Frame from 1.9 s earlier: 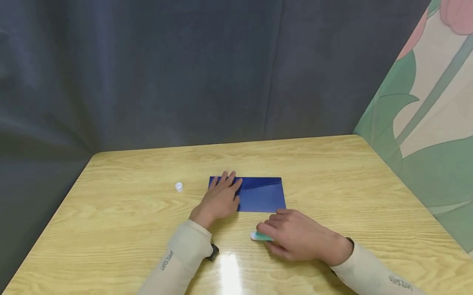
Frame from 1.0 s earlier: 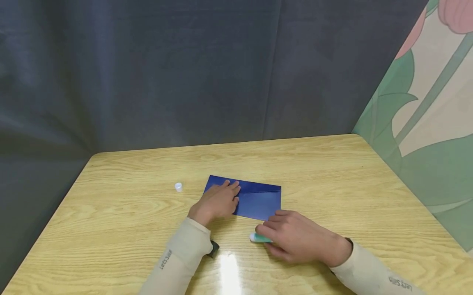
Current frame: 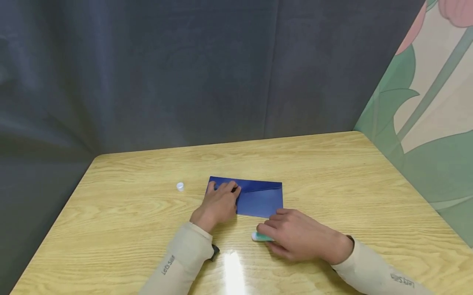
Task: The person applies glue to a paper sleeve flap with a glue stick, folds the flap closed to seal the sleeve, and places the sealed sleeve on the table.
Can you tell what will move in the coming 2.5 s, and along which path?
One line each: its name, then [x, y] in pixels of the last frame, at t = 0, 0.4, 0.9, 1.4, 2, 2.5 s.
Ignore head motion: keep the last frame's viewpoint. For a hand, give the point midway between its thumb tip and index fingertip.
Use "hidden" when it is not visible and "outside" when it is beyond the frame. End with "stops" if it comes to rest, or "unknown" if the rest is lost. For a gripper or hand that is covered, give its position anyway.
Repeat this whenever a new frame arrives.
blue paper envelope: [244, 197] [244, 196] [244, 197] [233, 203] stops

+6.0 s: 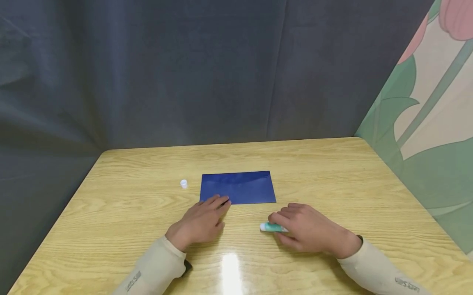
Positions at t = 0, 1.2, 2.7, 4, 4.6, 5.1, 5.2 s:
green and white glue stick: [277, 228] [253, 219] [247, 211] stops
left hand: [233, 212] [255, 222] [246, 214] stops
right hand: [280, 229] [256, 222] [264, 212] [269, 218] [264, 217] stops

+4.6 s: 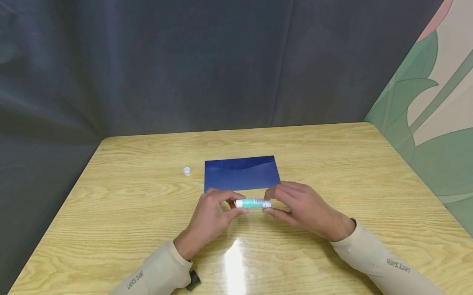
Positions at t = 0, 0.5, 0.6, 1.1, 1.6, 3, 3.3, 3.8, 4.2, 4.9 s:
green and white glue stick: [253, 203] [253, 202] [253, 202] [254, 203] [254, 204] [258, 207] [259, 209] [261, 212] stops
left hand: [252, 208] [251, 207] [251, 207] [253, 208] [253, 209] [254, 211] [255, 213] [259, 215] [231, 190] [197, 171]
right hand: [270, 207] [271, 205] [271, 206] [273, 207] [274, 209] [270, 209] [269, 211] stops

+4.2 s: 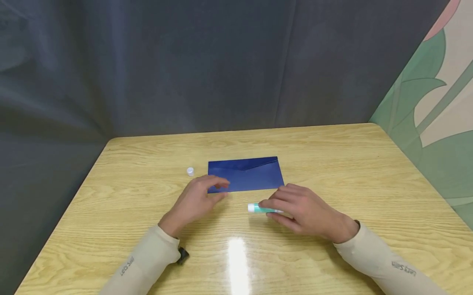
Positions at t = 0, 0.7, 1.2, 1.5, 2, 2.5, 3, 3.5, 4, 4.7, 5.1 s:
small white glue cap: [190, 171] [191, 173] [196, 186] [200, 190] [203, 187] [216, 195] [239, 214] [244, 214] [245, 212] [243, 207] [243, 201]
left hand: [233, 190] [200, 171] [203, 184] [206, 192] [210, 190] [225, 199] [248, 219] [252, 218] [253, 217] [252, 212] [251, 207]

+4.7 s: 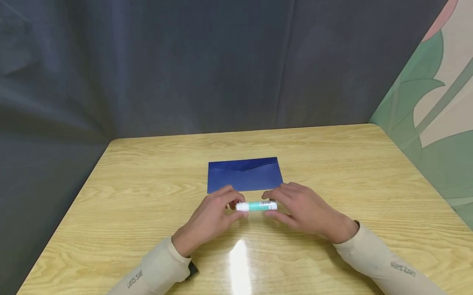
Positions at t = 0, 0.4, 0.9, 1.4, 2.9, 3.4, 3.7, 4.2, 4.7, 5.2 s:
green and white glue stick: [259, 206] [260, 201] [261, 203] [261, 203] [263, 210] [263, 215] [263, 218] [263, 210] [263, 211] [278, 192]
small white glue cap: [242, 206] [242, 201] [244, 203] [244, 205] [245, 214] [246, 219] [246, 223] [246, 214] [247, 212] [265, 188]
left hand: [251, 211] [250, 207] [252, 210] [250, 212] [248, 215] [248, 217] [246, 220] [251, 219] [252, 215] [244, 208]
right hand: [270, 207] [273, 205] [274, 207] [275, 207] [276, 212] [277, 217] [277, 220] [272, 211] [270, 214] [283, 193]

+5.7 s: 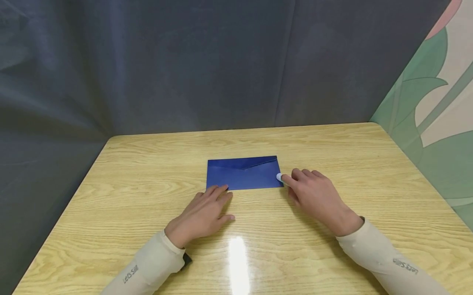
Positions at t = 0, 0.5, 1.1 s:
small white glue cap: [279, 176] [282, 173] [288, 167]

